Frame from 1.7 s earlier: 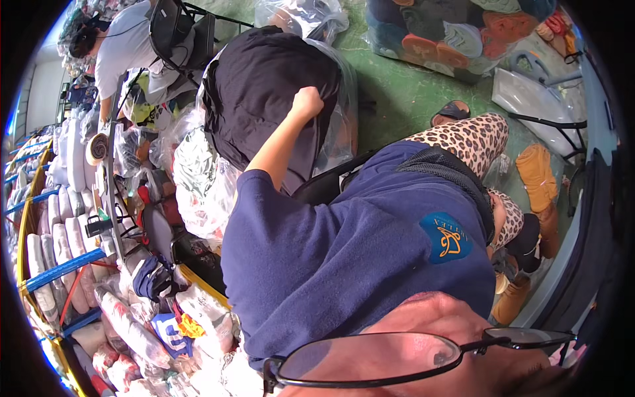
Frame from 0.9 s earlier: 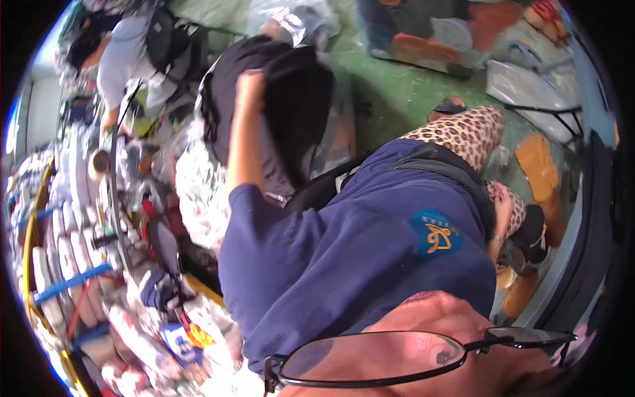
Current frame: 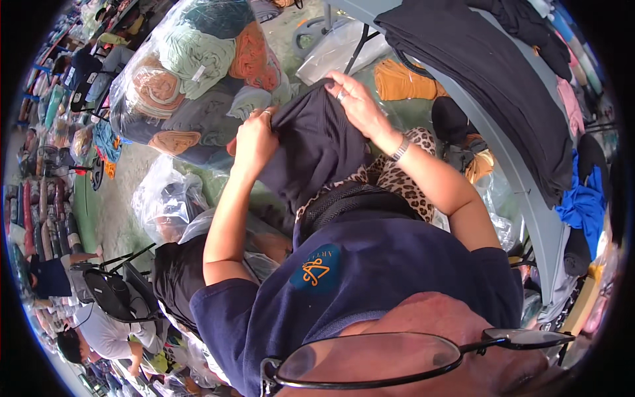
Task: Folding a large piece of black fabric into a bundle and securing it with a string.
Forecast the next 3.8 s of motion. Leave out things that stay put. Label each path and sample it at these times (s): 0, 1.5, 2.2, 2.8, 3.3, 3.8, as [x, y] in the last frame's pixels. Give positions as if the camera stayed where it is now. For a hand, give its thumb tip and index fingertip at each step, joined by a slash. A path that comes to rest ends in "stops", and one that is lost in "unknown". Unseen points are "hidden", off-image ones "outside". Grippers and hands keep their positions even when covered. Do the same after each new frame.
black ribbed shirt: [313, 144] [370, 151] [361, 151] [361, 136] [358, 106] [346, 70]
left hand: [272, 132]/[272, 111] [288, 180]/[289, 179] [293, 145]/[297, 150] [300, 102]/[309, 105] [276, 66]/[285, 61] [275, 15]/[275, 12]
right hand: [326, 88]/[322, 79] [443, 185]/[444, 184] [445, 174]/[444, 170] [428, 172]/[430, 172] [446, 133]/[444, 130] [449, 67]/[451, 62]

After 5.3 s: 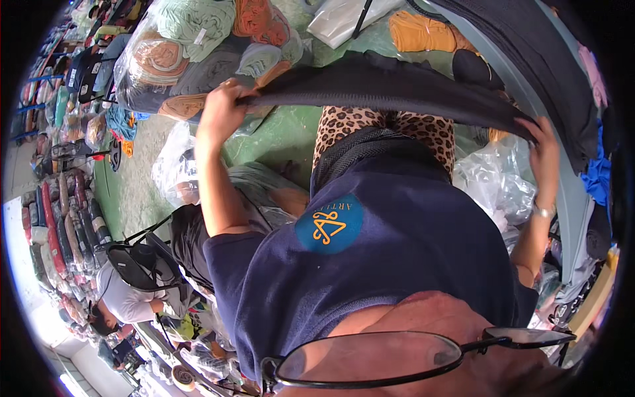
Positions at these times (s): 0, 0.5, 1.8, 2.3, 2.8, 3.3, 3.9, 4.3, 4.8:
black ribbed shirt: [382, 87] [391, 117] [386, 102] [392, 92] [497, 41] hidden [528, 34] [504, 26] [510, 37]
left hand: [246, 102]/[259, 91] [259, 107]/[264, 106] [327, 74]/[334, 67] [287, 37]/[290, 35] outside unknown
right hand: [538, 149]/[526, 122] [520, 148]/[510, 141] [440, 75]/[448, 78] [498, 119]/[501, 107] unknown

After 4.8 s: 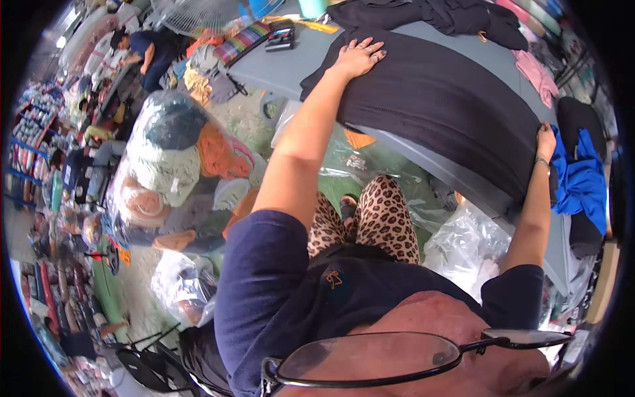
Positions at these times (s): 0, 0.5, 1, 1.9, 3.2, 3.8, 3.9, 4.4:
black ribbed shirt: [201, 358] [201, 358] [201, 358] [216, 388] [278, 272] [260, 181] [268, 169] [332, 230]
left hand: [381, 57]/[379, 44] [173, 303]/[170, 298] [250, 332]/[229, 331] [256, 332]/[252, 332] [249, 235]/[251, 228] [217, 189]/[216, 180] [226, 179]/[226, 168] [289, 257]/[291, 249]
right hand: [542, 122]/[543, 121] [552, 105]/[557, 114] [440, 58]/[433, 48] [403, 200]/[397, 193] [267, 249]/[260, 218] [321, 124]/[312, 120] [343, 117]/[335, 109] [428, 243]/[417, 231]

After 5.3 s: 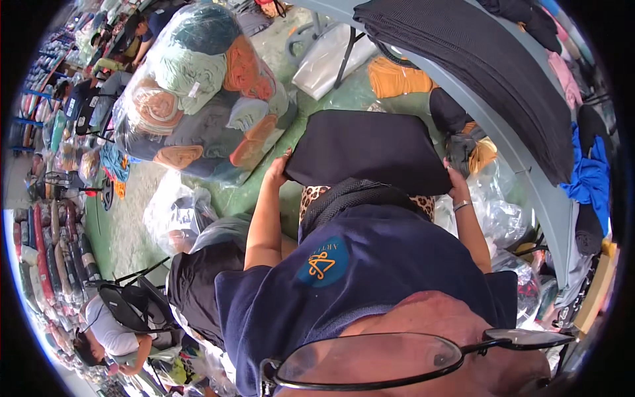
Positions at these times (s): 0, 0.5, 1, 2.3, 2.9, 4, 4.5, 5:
black ribbed shirt: [367, 149] [371, 135] [367, 187] [367, 155] [366, 155] [379, 140] [457, 67] [510, 0]
left hand: [287, 150]/[296, 155] [243, 145]/[242, 140] [208, 227]/[207, 223] [296, 128]/[290, 118] [307, 115]/[305, 113] [258, 89]/[263, 85] outside outside
right hand: [442, 159]/[434, 159] [491, 144]/[487, 137] [540, 241]/[536, 232] [436, 129]/[435, 123] [423, 117]/[425, 115] [493, 160]/[493, 154] unknown

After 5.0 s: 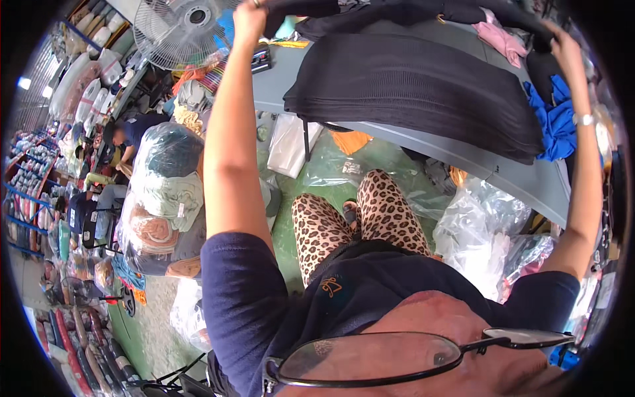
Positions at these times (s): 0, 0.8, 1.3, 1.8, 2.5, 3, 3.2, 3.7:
black ribbed shirt: [407, 10] [416, 85] [401, 81] [398, 81] [408, 83] [398, 80] [402, 86] [386, 84]
left hand: [261, 12]/outside [293, 103]/[302, 96] [370, 70]/[363, 55] [323, 38]/[321, 30] [328, 47]/[331, 33] [292, 40]/[283, 30] [331, 49]/[319, 35] [339, 138]/[335, 108]

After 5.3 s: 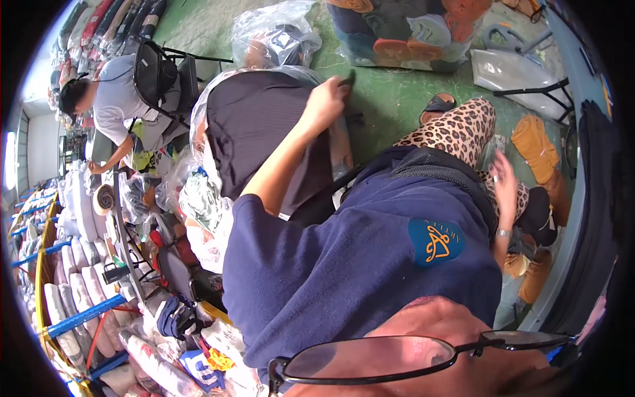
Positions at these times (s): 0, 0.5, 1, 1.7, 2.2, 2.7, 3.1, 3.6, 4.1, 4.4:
black ribbed shirt: [266, 134] [454, 137] [534, 100] [490, 158] [472, 140] [467, 137] [469, 139] [472, 148] [501, 192] [509, 198]
left hand: [345, 92]/[345, 88] [497, 131]/[503, 113] [466, 26]/[469, 25] [427, 121]/[435, 120] [452, 108]/[445, 108] [460, 98]/[460, 103] [459, 93]/[462, 100] [468, 71]/[467, 70] [432, 81]/[435, 77] [385, 87]/[386, 87]
right hand: [491, 173]/[498, 153] [523, 142]/[519, 122] [586, 165]/[589, 144] [493, 257]/[500, 250] unknown

